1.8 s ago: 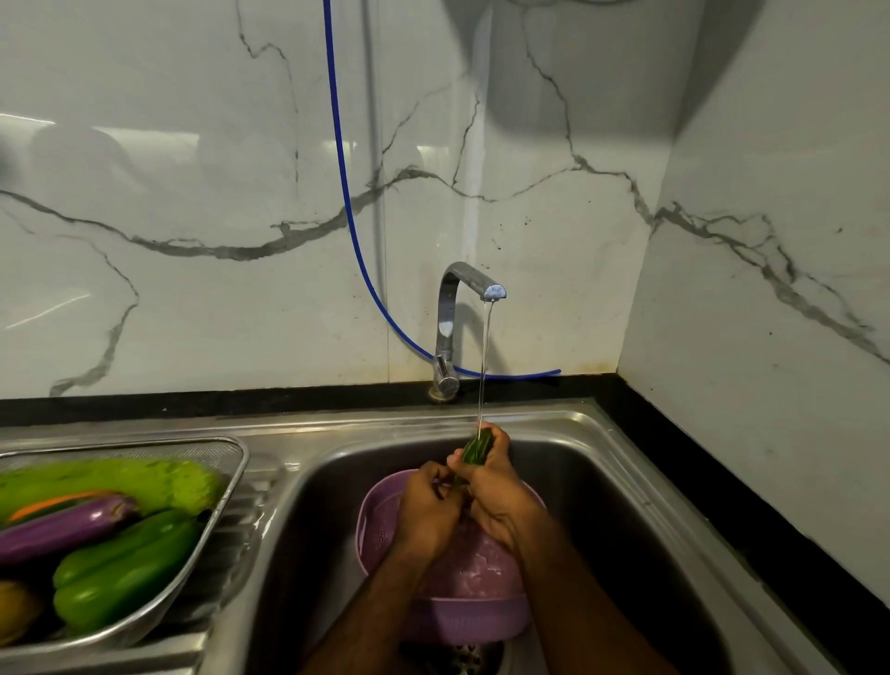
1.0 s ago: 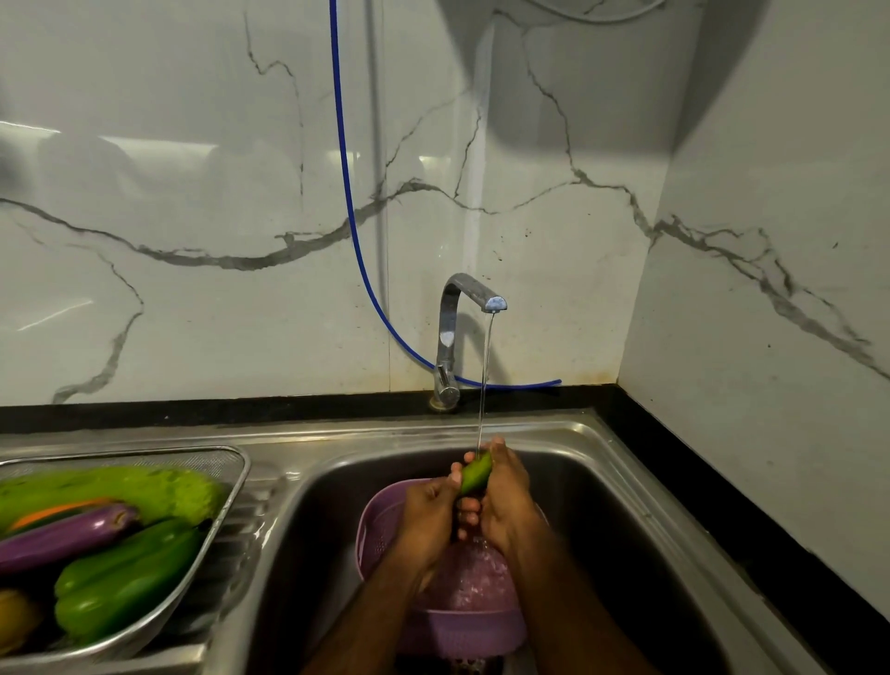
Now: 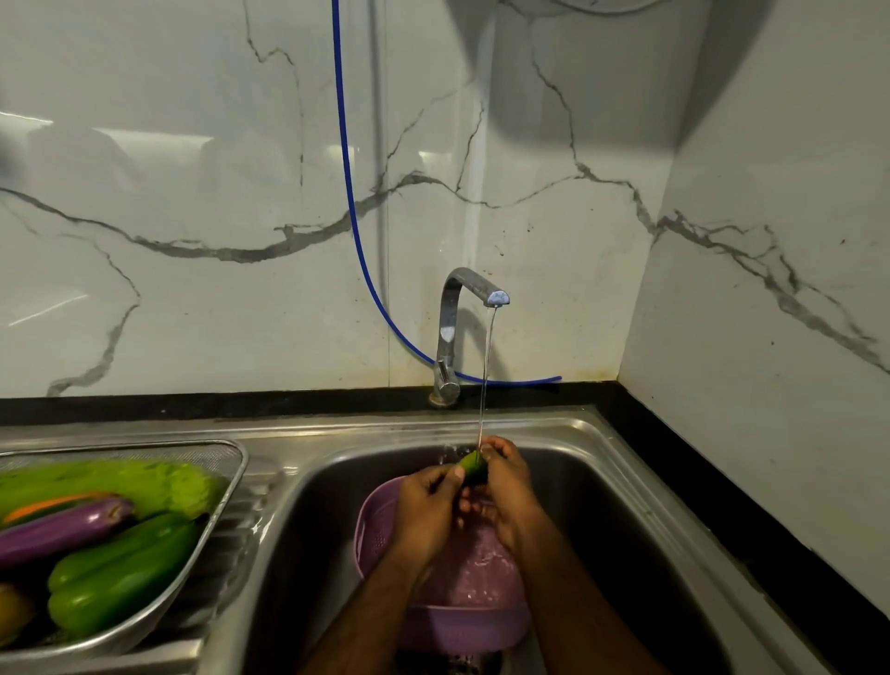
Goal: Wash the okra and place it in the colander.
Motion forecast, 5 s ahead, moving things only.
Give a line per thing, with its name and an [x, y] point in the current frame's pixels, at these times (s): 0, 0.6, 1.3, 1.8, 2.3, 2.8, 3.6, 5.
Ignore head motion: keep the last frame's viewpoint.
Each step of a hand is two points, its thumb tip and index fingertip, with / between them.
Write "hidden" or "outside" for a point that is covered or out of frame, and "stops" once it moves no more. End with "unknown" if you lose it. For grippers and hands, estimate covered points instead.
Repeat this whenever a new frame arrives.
small green cucumber-like vegetable: [473, 465] [477, 477] [479, 454] [481, 457] [468, 475] [467, 463] [471, 471] [477, 446]
left hand: [459, 469]/[473, 474] [477, 498]/[469, 519] [464, 476]/[474, 500] [459, 461]/[479, 494] [474, 481]/[475, 493] [443, 448]/[464, 498] [446, 478]/[465, 495] [459, 484]/[463, 483]
right hand: [485, 446]/[472, 438] [479, 454]/[471, 449] [465, 436]/[467, 439] [483, 419]/[475, 424] [483, 434]/[471, 429] [485, 421]/[456, 442] [486, 428]/[474, 446] [446, 467]/[473, 425]

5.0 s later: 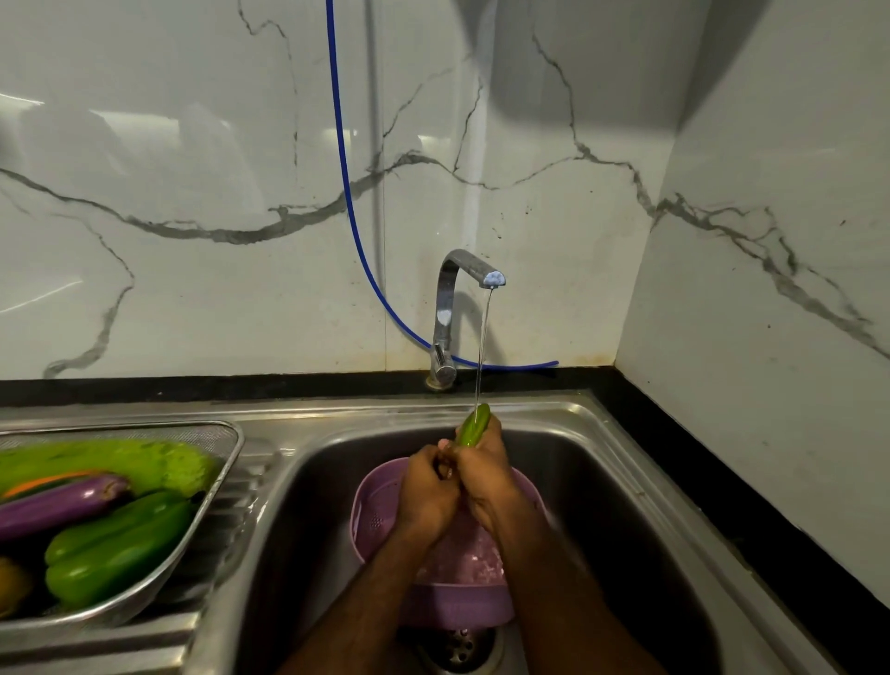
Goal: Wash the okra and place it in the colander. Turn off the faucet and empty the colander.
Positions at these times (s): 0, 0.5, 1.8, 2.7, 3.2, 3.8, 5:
small green cucumber-like vegetable: [473, 429] [473, 435] [426, 436] [130, 408] [59, 457] [83, 454] [83, 454]
left hand: [455, 466]/[459, 465] [446, 444]/[471, 472] [424, 422]/[415, 427] [41, 416]/outside outside [350, 371]/[349, 383] [427, 410]/[427, 402]
right hand: [442, 449]/[469, 408] [467, 397]/[453, 415] [454, 452]/[442, 433] [136, 433]/[150, 393] [68, 456]/[85, 430] [432, 444]/[417, 450] [534, 481]/[535, 472]

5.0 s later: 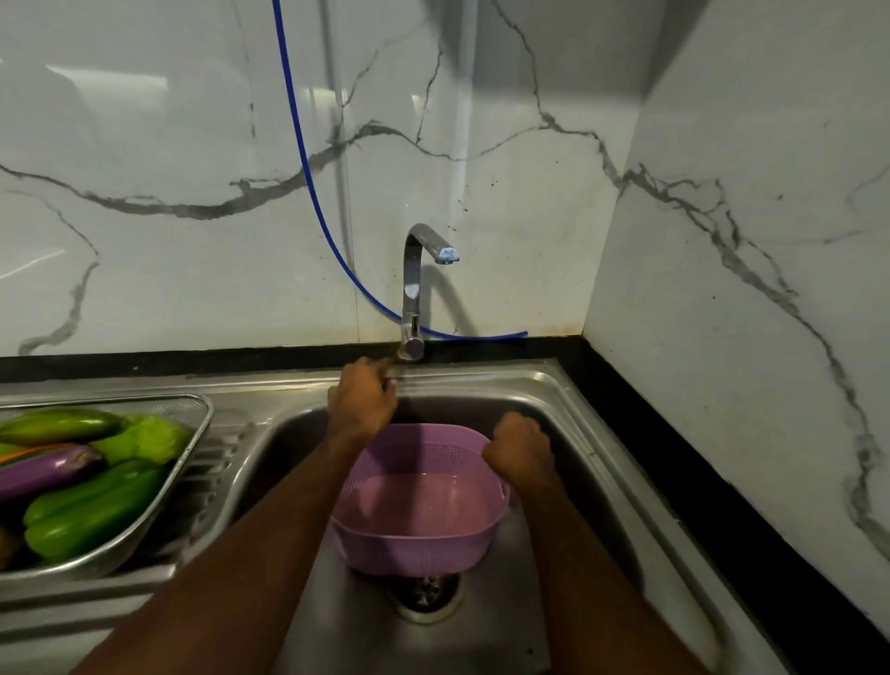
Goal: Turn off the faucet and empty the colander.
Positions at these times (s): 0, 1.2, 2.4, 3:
pink plastic colander: [420, 500] [408, 482] [663, 452] [673, 447]
left hand: [393, 380]/[394, 373] [298, 423]/[334, 455] [558, 408]/[584, 423] [582, 380]/[584, 412]
right hand: [496, 445]/[498, 436] [517, 471]/[505, 439] [688, 536]/[755, 487] [731, 414]/[742, 408]

